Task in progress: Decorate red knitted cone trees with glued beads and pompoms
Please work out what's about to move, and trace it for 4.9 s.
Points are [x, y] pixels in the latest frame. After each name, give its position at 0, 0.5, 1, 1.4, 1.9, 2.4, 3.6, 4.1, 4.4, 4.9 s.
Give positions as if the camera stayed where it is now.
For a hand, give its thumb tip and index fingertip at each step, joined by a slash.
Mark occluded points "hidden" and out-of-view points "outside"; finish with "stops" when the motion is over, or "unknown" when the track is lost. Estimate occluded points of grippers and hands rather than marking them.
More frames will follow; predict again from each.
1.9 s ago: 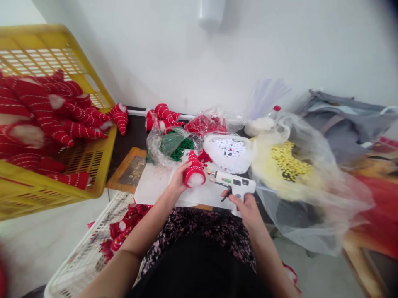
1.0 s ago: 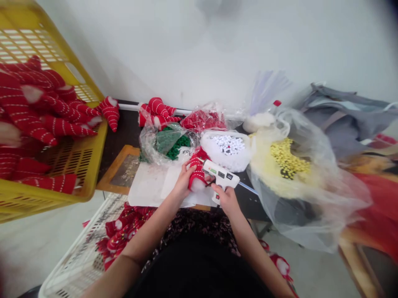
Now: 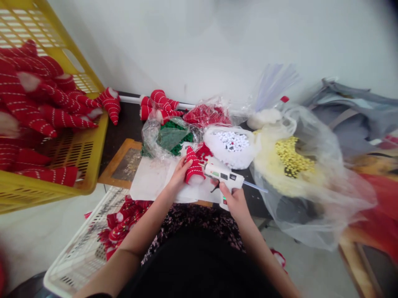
white hot glue gun: [224, 176] [215, 171] [212, 171] [225, 173] [226, 191] [221, 192] [219, 188] [222, 190] [227, 184] [224, 184]
left hand: [193, 160]/[191, 155] [189, 170]/[183, 161] [184, 181]/[188, 179] [179, 167]/[177, 166] [194, 165]/[191, 157] [191, 164]/[190, 158] [188, 163]/[190, 159] stops
right hand: [219, 182]/[213, 182] [211, 172]/[203, 171] [206, 173]/[199, 173] [222, 174]/[215, 173] [223, 194]/[219, 203] [217, 197]/[217, 207] [214, 193]/[215, 202] [217, 194]/[216, 194] [224, 189]/[220, 198] [221, 187]/[219, 202]

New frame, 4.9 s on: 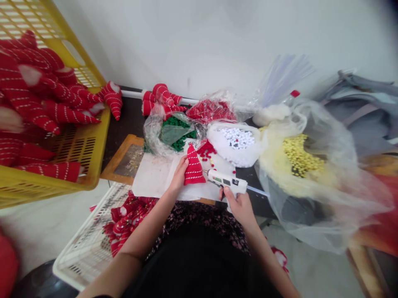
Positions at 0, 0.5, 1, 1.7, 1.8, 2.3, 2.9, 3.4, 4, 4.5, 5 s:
red knitted cone tree: [193, 167] [194, 167] [199, 170] [200, 170] [199, 171] [199, 171] [199, 171] [195, 172] [196, 172] [196, 172] [199, 174]
white hot glue gun: [228, 183] [233, 188] [222, 197] [233, 199] [239, 196] [228, 189] [229, 189] [233, 184] [230, 184] [232, 182] [228, 183]
left hand: [189, 159]/[191, 156] [188, 160]/[191, 156] [199, 165]/[197, 159] [199, 164]/[196, 160] [198, 164]/[196, 159] [198, 166]/[198, 160] [197, 165]/[197, 160] [192, 165]/[193, 160] [192, 165]/[193, 161] [193, 166]/[195, 161] [197, 169]/[199, 162]
right hand: [225, 186]/[222, 200] [227, 193]/[225, 192] [219, 200]/[216, 202] [228, 202]/[226, 202] [232, 200]/[228, 199] [223, 194]/[221, 197] [224, 194]/[223, 192] [230, 189]/[224, 199] [226, 189]/[223, 203] [226, 188]/[221, 189] [223, 188]/[219, 192]

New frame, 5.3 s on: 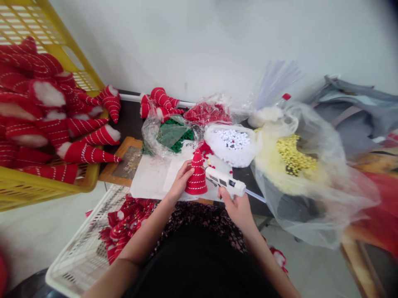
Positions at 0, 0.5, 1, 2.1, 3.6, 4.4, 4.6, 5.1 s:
white hot glue gun: [226, 182] [228, 179] [224, 177] [237, 184] hidden hidden [235, 182] [235, 182]
right hand: [220, 188]/[219, 197] [223, 186]/[222, 185] [219, 184]/[218, 190] [235, 187]/[247, 201] [202, 166]/[196, 168] [207, 171]/[204, 172] [199, 183]/[199, 186] [204, 177]/[202, 178]

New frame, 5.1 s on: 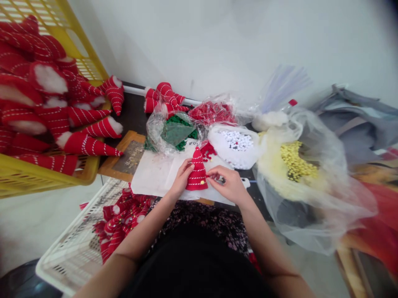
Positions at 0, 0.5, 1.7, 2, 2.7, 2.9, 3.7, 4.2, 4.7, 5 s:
small yellow pompom: [202, 182] [202, 182] [199, 184] [204, 181] [231, 182] [242, 169] [223, 174] [211, 175] [199, 176] [192, 177]
right hand: [208, 177]/[206, 178] [205, 179]/[203, 181] [201, 184]/[200, 187] [204, 180]/[206, 184] [230, 182]/[232, 183] [240, 172]/[242, 173] [213, 172]/[211, 172] [215, 170]/[212, 171] [190, 177]/[189, 181] [213, 160]/[209, 160]

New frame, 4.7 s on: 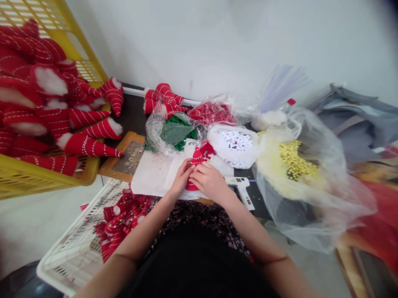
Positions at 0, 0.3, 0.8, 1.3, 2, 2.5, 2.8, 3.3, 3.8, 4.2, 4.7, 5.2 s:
small yellow pompom: [199, 176] [191, 177] stops
small white pompom: hidden hidden hidden hidden hidden hidden hidden hidden hidden [230, 144] [200, 177] [200, 177]
right hand: [189, 177]/[188, 181] [212, 160]/[208, 160] [185, 145]/[181, 146] [192, 142]/[190, 142] [202, 164]/[203, 163] [203, 159]/[201, 158] [194, 158]/[191, 162] [211, 158]/[208, 160] [232, 145]/[229, 145] [235, 146]/[231, 143] [202, 176]/[201, 179] [203, 176]/[199, 177]

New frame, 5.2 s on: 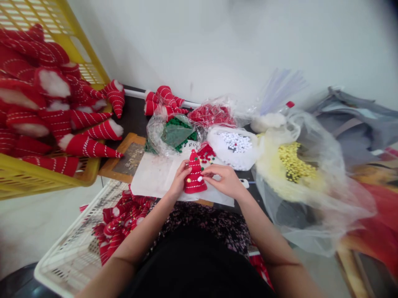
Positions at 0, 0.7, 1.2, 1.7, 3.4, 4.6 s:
red knitted cone tree: [195, 175] [194, 174] [195, 174] [195, 175] [107, 243] hidden
red knitted cone tree: [88, 146] [88, 146] [88, 146] [88, 146] [88, 146] [179, 177]
left hand: [192, 169]/[192, 165] [192, 168]/[191, 164] [192, 168]/[191, 164] [192, 169]/[191, 164] [112, 221]/[112, 220] [172, 153]/[170, 147]
right hand: [203, 177]/[199, 178] [220, 165]/[218, 165] [210, 161]/[207, 162] [197, 165]/[195, 167] [226, 174]/[225, 175] [239, 190]/[250, 185]

